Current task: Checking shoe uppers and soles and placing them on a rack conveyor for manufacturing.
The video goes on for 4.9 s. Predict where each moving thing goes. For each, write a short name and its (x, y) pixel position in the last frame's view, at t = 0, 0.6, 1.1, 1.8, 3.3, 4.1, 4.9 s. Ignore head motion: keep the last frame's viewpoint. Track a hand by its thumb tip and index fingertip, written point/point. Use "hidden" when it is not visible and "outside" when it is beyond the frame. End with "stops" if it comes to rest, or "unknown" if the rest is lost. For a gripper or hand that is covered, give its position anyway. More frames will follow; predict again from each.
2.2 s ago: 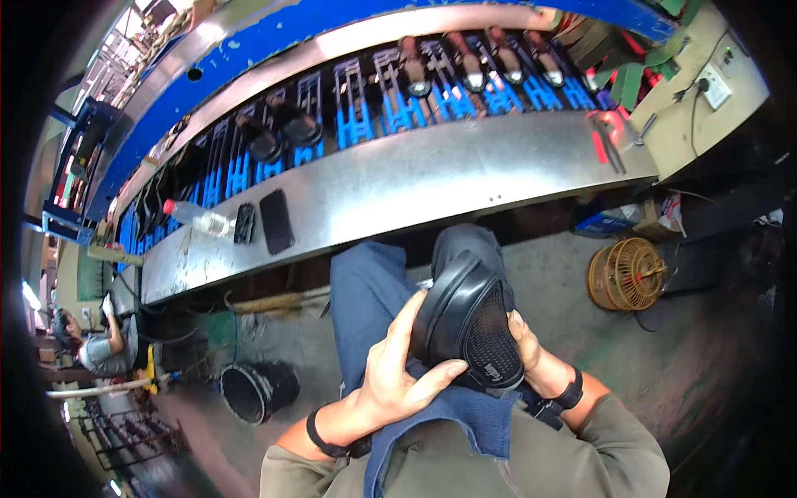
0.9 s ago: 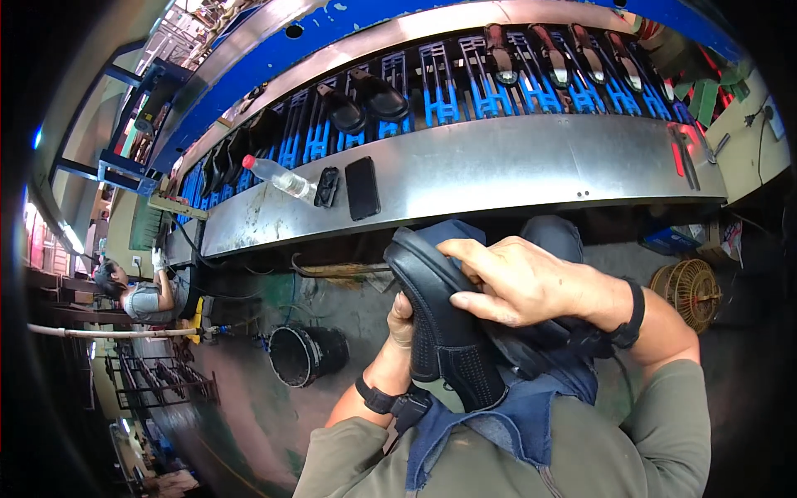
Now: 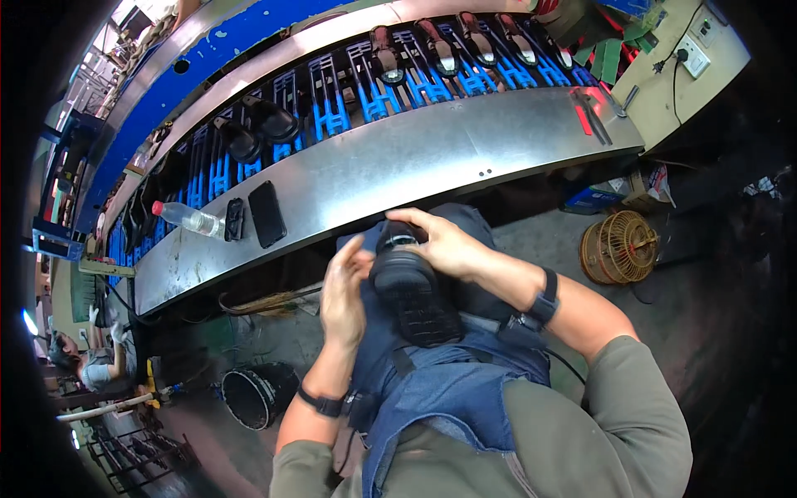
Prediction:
black slip-on shoe with sole: (413, 284) (408, 266) (408, 220) (384, 272) (326, 133) (312, 95) (312, 95)
black shoe upper on last: (386, 56) (386, 56) (386, 56) (386, 56) hidden (454, 142) (522, 260)
black rubber sole: hidden hidden hidden hidden hidden outside (404, 300)
left hand: (338, 259)/(365, 243) (414, 339)/(416, 325) (402, 231)/(393, 224) (348, 248)/(369, 214) (321, 105)/(297, 102) outside (368, 239)/(360, 229)
right hand: (392, 240)/(392, 216) (448, 330)/(443, 312) (411, 234)/(420, 210) (384, 263)/(375, 247) (373, 91)/(388, 69) (484, 185)/(492, 157) (531, 229)/(520, 229)

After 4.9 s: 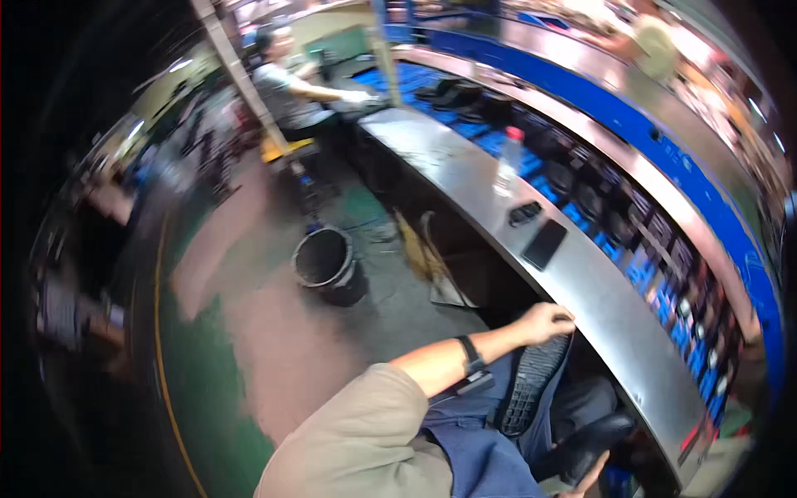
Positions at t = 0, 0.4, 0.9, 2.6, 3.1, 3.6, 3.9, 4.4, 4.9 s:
black shoe upper on last: (585, 448) (591, 447) (578, 449) (604, 462) (602, 464) (605, 466) (613, 455) (569, 388) (564, 406)
black rubber sole: (533, 380) (564, 385) (587, 406) (616, 431) (620, 432) (621, 439) (625, 429) (612, 364) (612, 369)
left hand: (574, 332)/(574, 320) (576, 304)/(600, 350) (627, 393)/(619, 409) (596, 471)/(646, 419) (611, 448)/(655, 417) (609, 453)/(653, 425) (603, 463)/(658, 411) (595, 351)/(608, 357) (611, 378)/(618, 327)
right hand: (607, 442)/(600, 434) (624, 450)/(594, 426) (587, 464)/(557, 441) (614, 460)/(605, 429) (614, 460)/(604, 432) (614, 462)/(606, 437) (620, 457)/(614, 426) (582, 425)/(612, 402) (595, 415)/(622, 371)

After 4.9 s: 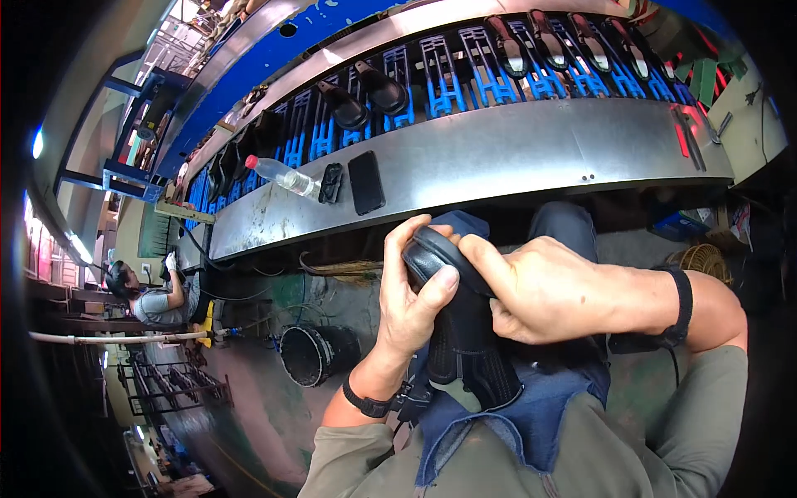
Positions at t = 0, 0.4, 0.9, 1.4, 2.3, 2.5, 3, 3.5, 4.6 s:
black shoe upper on last: (463, 330) (475, 331) (484, 329) (476, 328) (508, 268) (516, 263) (515, 225) (521, 224) (517, 306)
black rubber sole: (456, 259) (471, 267) (484, 262) (488, 280) (510, 272) (518, 332) (524, 254) (523, 247) (504, 241)
left hand: (456, 275)/(423, 216) (479, 286)/(448, 217) (486, 281)/(464, 212) (455, 241)/(462, 215) (496, 199)/(504, 205) (510, 396)/(513, 388) (512, 238)/(506, 221) (509, 219)/(506, 204) (508, 267)/(480, 227)
right hand: (501, 307)/(468, 249) (496, 319)/(490, 249) (532, 286)/(506, 242) (517, 323)/(508, 270) (519, 196)/(514, 210) (538, 392)/(544, 383) (528, 246)/(538, 216) (525, 236)/(532, 192) (529, 283)/(533, 238)

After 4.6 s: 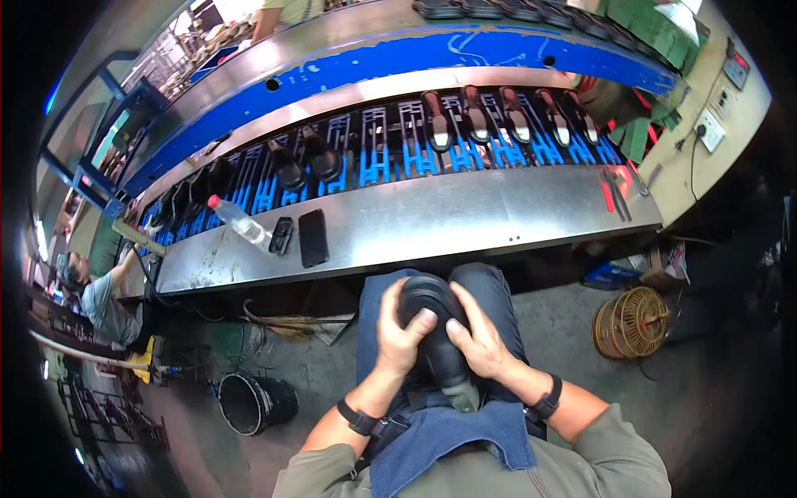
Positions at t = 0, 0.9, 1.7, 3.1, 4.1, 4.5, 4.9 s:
black shoe upper on last: (442, 349) (385, 168) hidden (380, 146) stops
black rubber sole: (430, 293) (398, 180) hidden (385, 164) stops
black shoe upper on last: (437, 122) (437, 122) (485, 201) (540, 330) (519, 369) (521, 363) (532, 346)
black rubber sole: (481, 7) hidden outside (415, 336) (462, 353) (464, 353) (476, 340)
left hand: (430, 311)/(408, 279) (393, 147)/(371, 145) (487, 14)/(475, 10) (342, 306)/(400, 273) (453, 348)/(491, 320) (462, 351)/(495, 321) (502, 375)/(486, 300)
right hand: (450, 325)/(454, 289) (442, 153)/(463, 135) (495, 262)/(509, 234) (567, 333)/(521, 338) (524, 371)/(478, 358) (522, 367)/(478, 358) (531, 354)/(486, 350)

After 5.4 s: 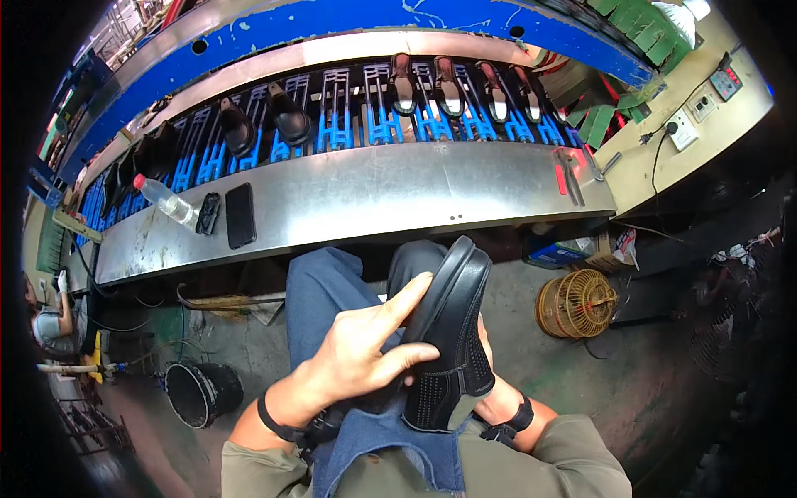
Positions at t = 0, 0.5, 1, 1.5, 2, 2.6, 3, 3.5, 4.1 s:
black shoe upper on last: (455, 342) (403, 299) (345, 354) (359, 367) (352, 358) (382, 306) (384, 294) (384, 258) (403, 271)
black rubber sole: (432, 299) (364, 237) (336, 282) (365, 318) (367, 316) (384, 309) (399, 345) (389, 265) (400, 275)
left hand: (432, 352)/(424, 269) (415, 331)/(338, 241) (312, 328)/(341, 279) (330, 315)/(312, 265) (300, 301)/(340, 281) (330, 250)/(360, 244) (393, 414)/(393, 408) (386, 279)/(376, 259) (385, 274)/(379, 260)
right hand: (483, 307)/(419, 300) (439, 293)/(395, 281) (345, 329)/(339, 257) (360, 314)/(341, 276) (417, 392)/(400, 361) (388, 236)/(377, 238) (431, 391)/(428, 381) (392, 272)/(400, 250) (410, 248)/(396, 240)

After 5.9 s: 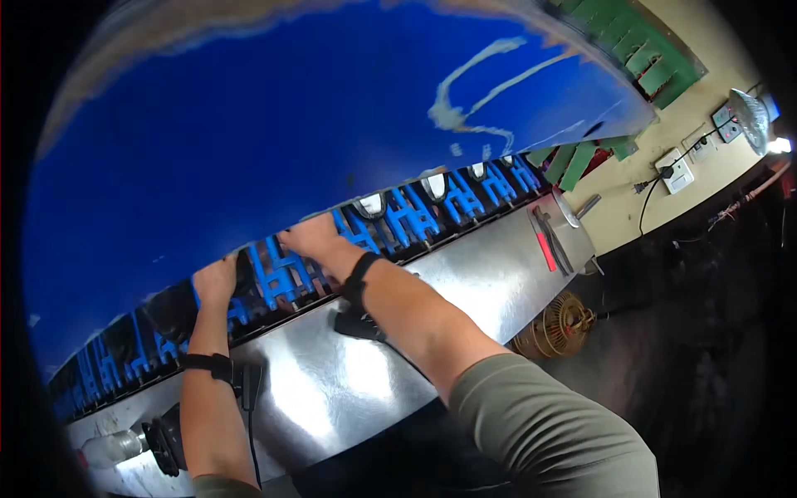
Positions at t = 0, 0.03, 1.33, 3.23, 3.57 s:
black shoe upper on last: (239, 284) (229, 285) (257, 362) stops
left hand: (236, 246)/(196, 233) (224, 260)/(185, 243) outside outside outside
right hand: (273, 237)/(282, 193) (268, 248)/(273, 202) (502, 470)/(467, 457) outside outside

